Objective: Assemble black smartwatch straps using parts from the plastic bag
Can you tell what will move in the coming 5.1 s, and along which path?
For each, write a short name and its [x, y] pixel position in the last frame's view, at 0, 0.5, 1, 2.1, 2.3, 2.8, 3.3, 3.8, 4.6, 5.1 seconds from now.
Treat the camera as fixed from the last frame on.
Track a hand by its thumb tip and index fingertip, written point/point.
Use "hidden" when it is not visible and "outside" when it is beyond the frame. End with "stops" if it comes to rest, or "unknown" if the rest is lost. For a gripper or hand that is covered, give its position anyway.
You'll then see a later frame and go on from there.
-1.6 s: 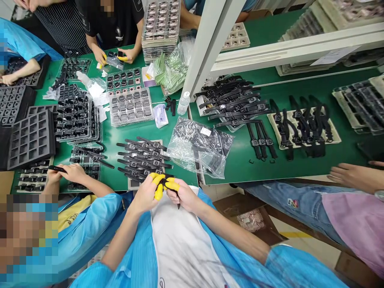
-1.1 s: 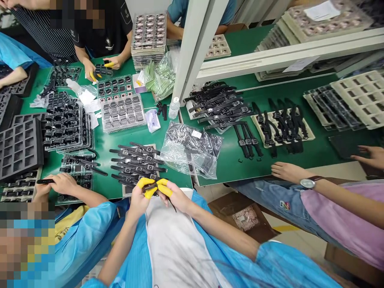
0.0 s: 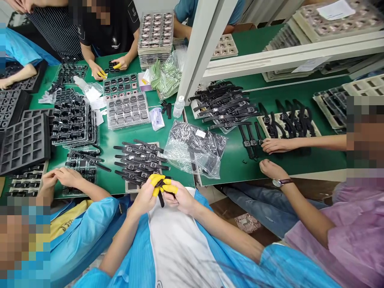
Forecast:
black smartwatch with straps: [161, 185] [161, 188] [150, 190] hidden hidden hidden hidden hidden hidden hidden
clear tray of assembled black watches: [140, 163] [140, 163] [140, 163] [141, 171] [142, 172] [133, 169] [178, 151] [222, 118] [231, 101] [229, 107]
left hand: [156, 188]/[165, 176] [157, 192]/[165, 183] [135, 194]/[138, 194] [140, 191]/[140, 190] [140, 191]/[139, 191] [126, 194]/[124, 191] [151, 146]/[148, 140] [177, 128]/[171, 118] [149, 173]/[143, 168] [149, 174]/[146, 170]
right hand: [162, 188]/[165, 189] [160, 191]/[166, 191] [159, 191]/[161, 194] [145, 149]/[147, 146] [143, 150]/[146, 147] [141, 143]/[145, 142] [212, 146]/[206, 148] [250, 132]/[240, 134] [245, 103]/[239, 106] [245, 122]/[247, 122]

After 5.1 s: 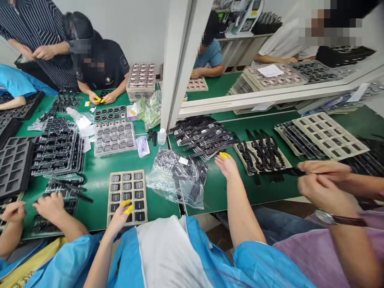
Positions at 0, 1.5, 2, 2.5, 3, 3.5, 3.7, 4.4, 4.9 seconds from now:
black smartwatch body: [138, 176] [138, 176] [138, 176] [138, 176] [138, 176] [136, 180] [135, 182] [143, 214] [144, 213]
black watch strap half: hidden hidden hidden hidden [158, 195] [158, 200] [155, 201] [152, 228] [154, 229]
left hand: [132, 208]/[129, 202] [161, 209]/[163, 201] [166, 196]/[169, 197] [162, 192]/[164, 193] [147, 199]/[150, 197] [141, 178]/[143, 178] [137, 183]/[139, 181] [138, 217]/[147, 206] [141, 218]/[148, 208]
right hand: [220, 153]/[222, 153] [178, 175]/[182, 165] [177, 177]/[181, 169] [171, 189]/[176, 179] [162, 198]/[162, 196] [157, 203]/[159, 203] [154, 206]/[155, 207] [143, 218]/[147, 219] [145, 216]/[151, 217]

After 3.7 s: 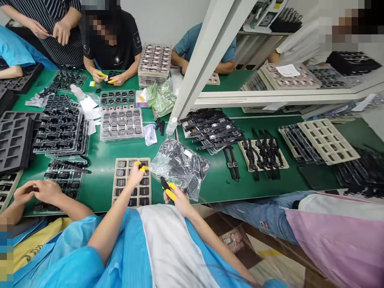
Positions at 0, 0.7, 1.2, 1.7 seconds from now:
black smartwatch body: [142, 167] [155, 196] [156, 196] [151, 194]
black watch strap half: [166, 186] [166, 209] stops
left hand: [145, 169]/[146, 167] [149, 199]/[159, 190] [152, 200]/[159, 192] [155, 195]/[157, 188]
right hand: [166, 190]/[165, 191] [159, 199]/[160, 202] [160, 198]/[164, 199] [161, 193]/[161, 196]

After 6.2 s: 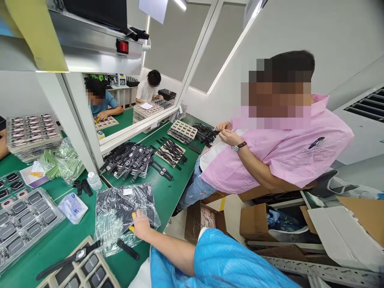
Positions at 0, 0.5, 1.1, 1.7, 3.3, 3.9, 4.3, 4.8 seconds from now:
black watch strap half: hidden hidden hidden [131, 241] [147, 259] outside outside outside
right hand: [131, 231]/[132, 216] [134, 232]/[135, 221] [140, 234]/[137, 232] [135, 243]/[136, 238] [146, 272]/[143, 266] outside outside outside

